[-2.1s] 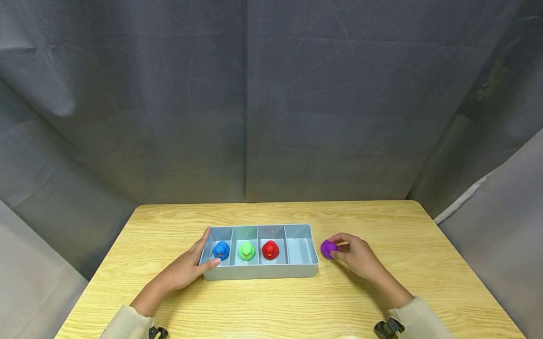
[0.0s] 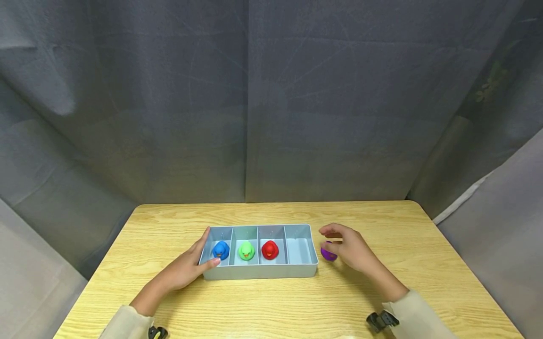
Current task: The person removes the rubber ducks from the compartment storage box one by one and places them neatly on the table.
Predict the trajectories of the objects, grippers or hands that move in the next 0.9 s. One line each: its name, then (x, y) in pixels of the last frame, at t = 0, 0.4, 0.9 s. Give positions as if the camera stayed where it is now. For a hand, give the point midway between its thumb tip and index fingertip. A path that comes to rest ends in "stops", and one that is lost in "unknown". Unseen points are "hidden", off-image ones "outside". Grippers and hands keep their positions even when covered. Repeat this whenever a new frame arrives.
right hand: (327, 236) (319, 235) (308, 236)

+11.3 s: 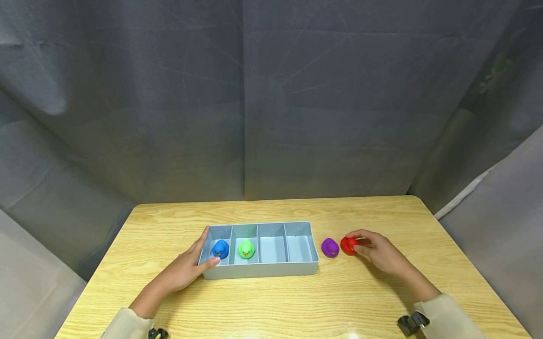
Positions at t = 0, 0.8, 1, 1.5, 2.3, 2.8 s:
right hand: (355, 240) (356, 239) (356, 237) (353, 233) (332, 229) (317, 229)

